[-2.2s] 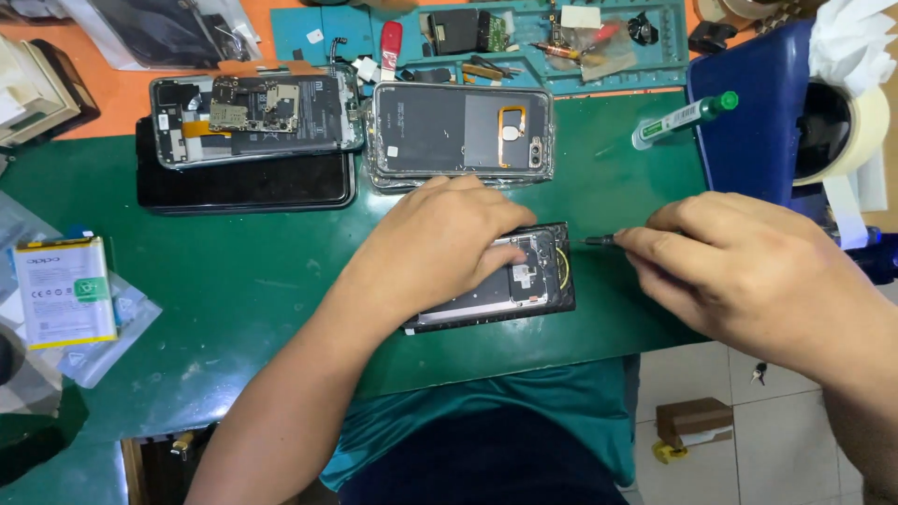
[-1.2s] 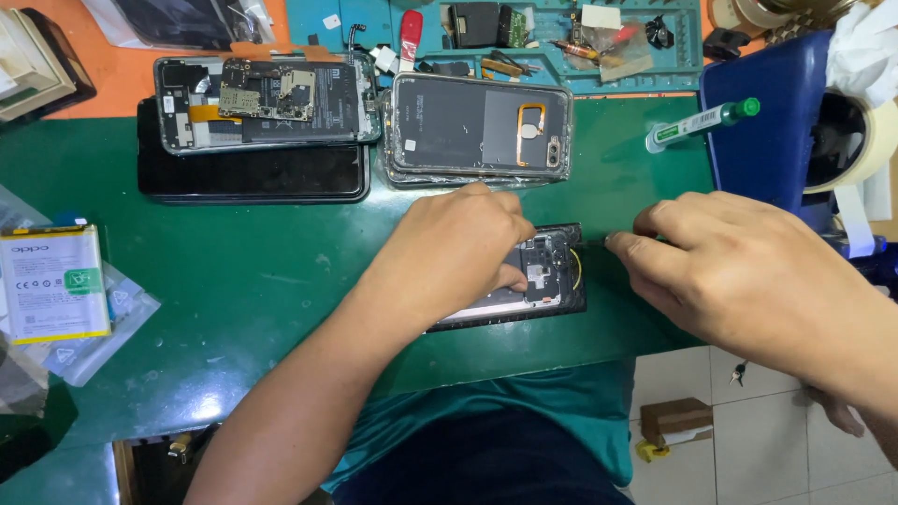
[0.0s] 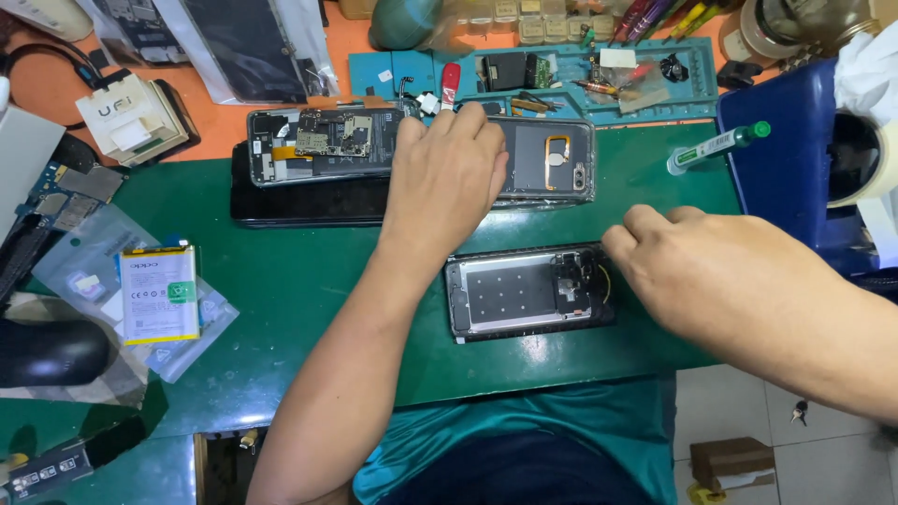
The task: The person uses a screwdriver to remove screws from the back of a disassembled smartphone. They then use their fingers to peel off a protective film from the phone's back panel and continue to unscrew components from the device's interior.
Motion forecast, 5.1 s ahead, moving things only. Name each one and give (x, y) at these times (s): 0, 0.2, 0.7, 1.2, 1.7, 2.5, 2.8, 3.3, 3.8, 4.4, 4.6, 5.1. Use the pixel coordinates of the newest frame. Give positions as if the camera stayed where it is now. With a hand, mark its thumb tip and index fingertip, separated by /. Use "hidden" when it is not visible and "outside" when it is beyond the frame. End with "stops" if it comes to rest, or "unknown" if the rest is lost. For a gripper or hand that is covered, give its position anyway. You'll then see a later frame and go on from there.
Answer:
opened smartphone without back cover: (523, 290) (523, 290) (523, 290) (523, 290) (523, 290) (532, 303) (561, 289) (563, 292) (561, 274) (561, 286) stops
precision screwdriver with red cap: (606, 250) (638, 242) (680, 217) (680, 229) (664, 293) (630, 321) (628, 320) (626, 319) (615, 294) (661, 296) (691, 282) (704, 251)
left hand: (502, 152)/(490, 150) (498, 146)/(488, 153) (569, 190)/(575, 148) (581, 200)/(587, 161) (608, 306)/(629, 196) (578, 295)/(598, 236) (565, 335)/(609, 233) (542, 350)/(602, 224) (538, 316)/(591, 206) (516, 157)/(508, 154) (524, 144)/(514, 143) (586, 205)/(591, 124)
right hand: (679, 266)/(650, 265) (716, 265)/(697, 260) (712, 241)/(700, 211) (714, 249)/(700, 225) (701, 317)/(679, 286) (654, 343)/(650, 317) (686, 341)/(620, 293) (665, 333)/(690, 343) (673, 310)/(657, 313) (723, 313)/(687, 299) (712, 303)/(716, 276) (733, 279)/(725, 252)

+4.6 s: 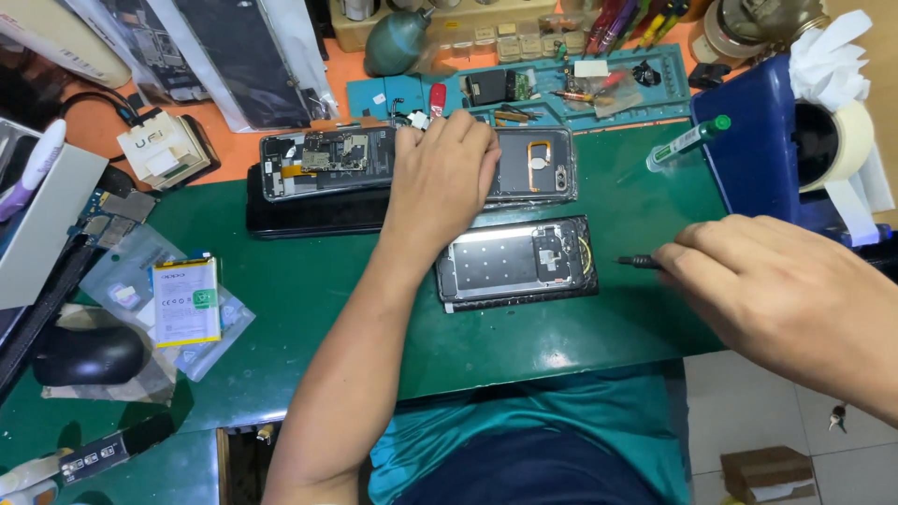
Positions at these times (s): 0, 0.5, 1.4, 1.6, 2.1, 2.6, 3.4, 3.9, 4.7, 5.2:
precision screwdriver with red cap: (647, 262) (635, 227) (622, 229) (611, 244) (578, 277) (566, 279) (551, 273) (560, 296) (594, 252) (621, 216)
left hand: (496, 150)/(487, 150) (539, 196)/(542, 127) (559, 217)/(566, 144) (547, 205)/(559, 145) (508, 277)/(522, 216) (499, 284)/(520, 223) (491, 176)/(494, 177) (495, 174)/(484, 178) (476, 172)/(490, 181) (470, 168)/(487, 177)
right hand: (666, 280)/(668, 255) (662, 249)/(651, 225) (643, 247)/(636, 221) (629, 257)/(621, 238) (596, 294)/(588, 280) (589, 293)/(577, 280) (614, 290)/(587, 292) (613, 290)/(610, 307) (623, 292)/(594, 294) (631, 224)/(623, 199)

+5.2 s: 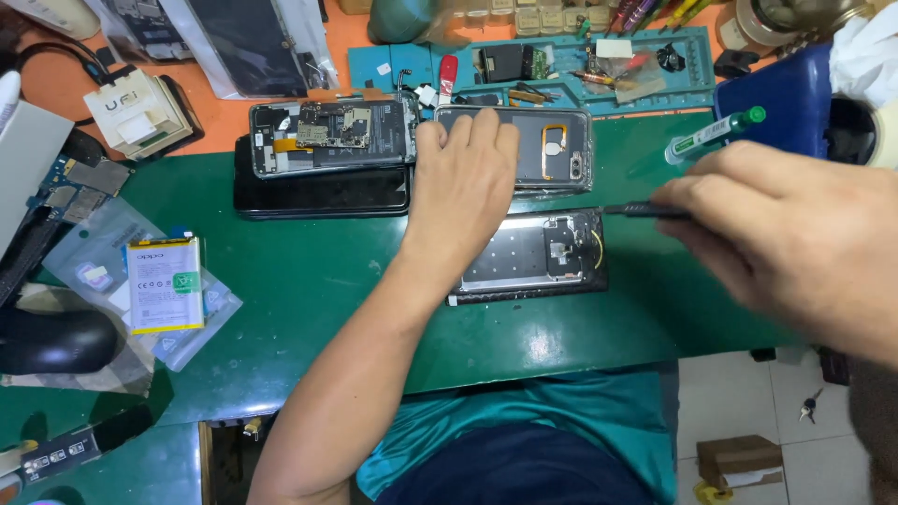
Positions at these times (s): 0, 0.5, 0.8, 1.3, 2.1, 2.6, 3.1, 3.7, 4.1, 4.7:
precision screwdriver with red cap: (654, 210) (642, 131) (652, 124) (644, 123) (637, 123) (635, 123) (631, 124) (609, 150) (605, 153) (595, 181)
left hand: (480, 149)/(498, 160) (517, 143)/(517, 141) (524, 157)/(520, 156) (518, 154)/(507, 153) (529, 148)/(522, 152) (512, 134)/(505, 142) (514, 144)/(496, 150) (510, 119)/(501, 64) (521, 129)/(510, 70) (496, 136)/(494, 65)
right hand: (665, 221)/(657, 192) (635, 130)/(646, 122) (651, 127)/(662, 115) (640, 125)/(648, 114) (632, 128)/(641, 113) (629, 127)/(638, 112) (625, 131)/(634, 116) (623, 162)/(628, 148) (619, 164)/(622, 155) (592, 180)/(600, 169)

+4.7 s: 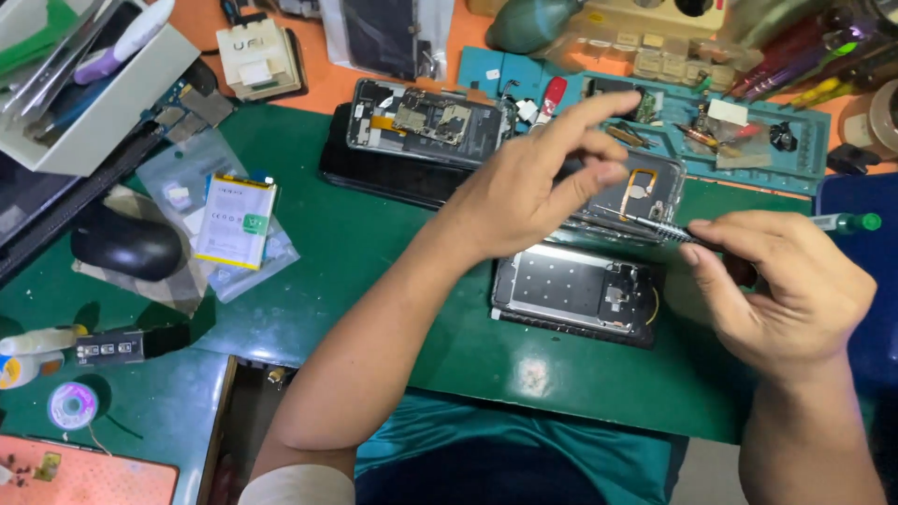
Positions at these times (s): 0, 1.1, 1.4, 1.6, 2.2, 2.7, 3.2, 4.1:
precision screwdriver with red cap: (690, 238) (507, 307) (515, 307) (520, 307) (492, 310) hidden hidden hidden
left hand: (614, 170)/(629, 98) (489, 235)/(512, 250) (488, 231)/(512, 241) (488, 228)/(514, 237) (488, 227)/(511, 238) (489, 222)/(515, 235) (485, 222)/(507, 238) (487, 221)/(508, 237)
right hand: (687, 237)/(700, 228) (518, 331)/(505, 312) (528, 322)/(511, 309) (555, 329)/(538, 321) (502, 330)/(499, 323) (552, 314)/(525, 313) (551, 323)/(539, 314) (555, 324)/(535, 316)

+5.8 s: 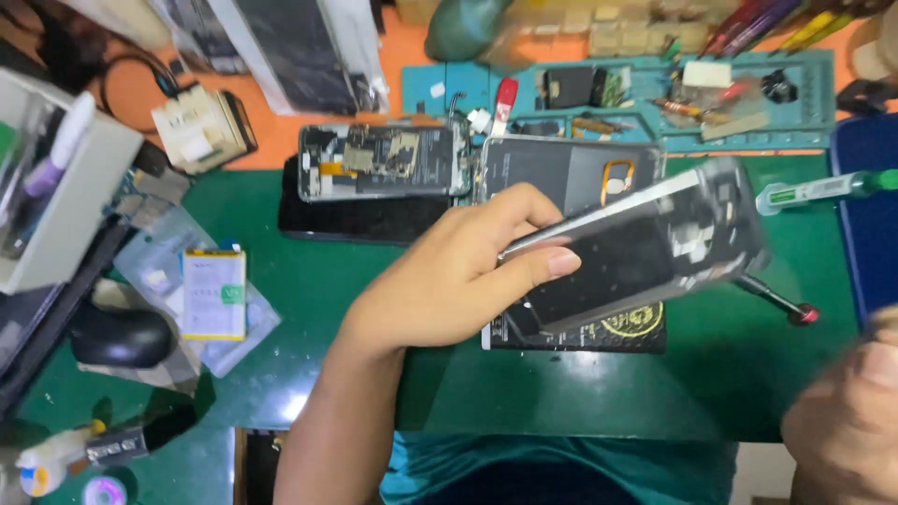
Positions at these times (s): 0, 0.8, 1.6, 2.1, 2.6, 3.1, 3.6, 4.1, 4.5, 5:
opened smartphone without back cover: (629, 248) (626, 147) (617, 154) (619, 155) (617, 156) (619, 157) (593, 160) (596, 156) (596, 157) (624, 230)
left hand: (570, 254)/(550, 252) (591, 234)/(540, 171) (613, 251)/(559, 157) (637, 271)/(574, 170) (643, 267)/(576, 168) (636, 265)/(576, 165) (628, 277)/(553, 171) (624, 271)/(548, 161) (620, 273)/(540, 164) (633, 265)/(604, 242)
right hand: (880, 328)/(878, 350) (649, 271)/(617, 246) (640, 286)/(618, 252) (638, 292)/(616, 255) (634, 298)/(616, 259) (638, 291)/(614, 256) (631, 282)/(612, 261) (630, 279)/(606, 264) (637, 267)/(606, 272) (650, 239)/(648, 235)

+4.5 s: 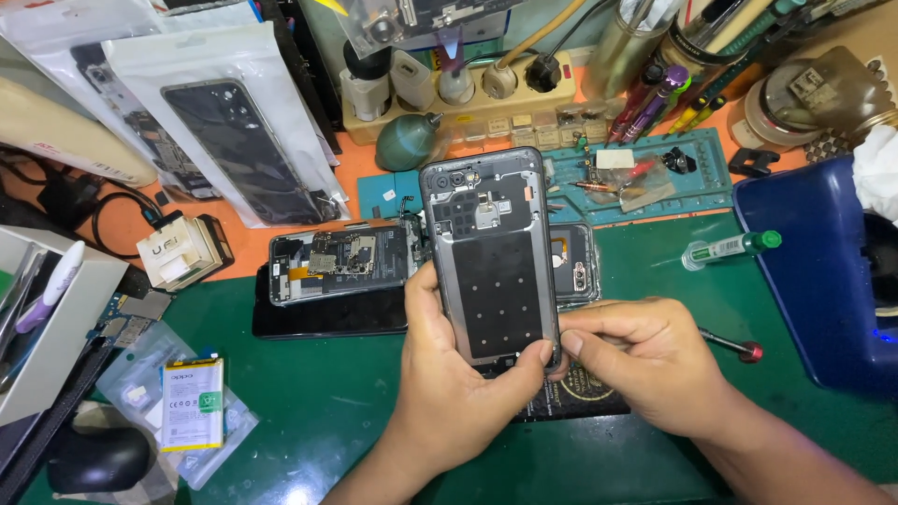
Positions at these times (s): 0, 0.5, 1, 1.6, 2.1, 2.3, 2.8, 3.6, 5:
opened smartphone without back cover: (491, 262) (509, 323) (480, 272) (482, 272) (481, 261) (479, 264) (490, 275) (490, 266) (496, 267)
left hand: (543, 349)/(466, 258) (549, 342)/(519, 326) (543, 343)/(479, 263) (542, 342)/(481, 260) (549, 349)/(479, 269) (550, 353)/(475, 272) (556, 355)/(479, 282) (543, 351)/(485, 276) (542, 354)/(494, 263)
right hand: (564, 338)/(542, 345) (569, 313)/(567, 310) (590, 334)/(590, 334) (594, 337)/(592, 333) (572, 346)/(563, 329) (570, 346)/(564, 332) (570, 349)/(570, 337) (570, 353)/(564, 340) (571, 364)/(564, 345)

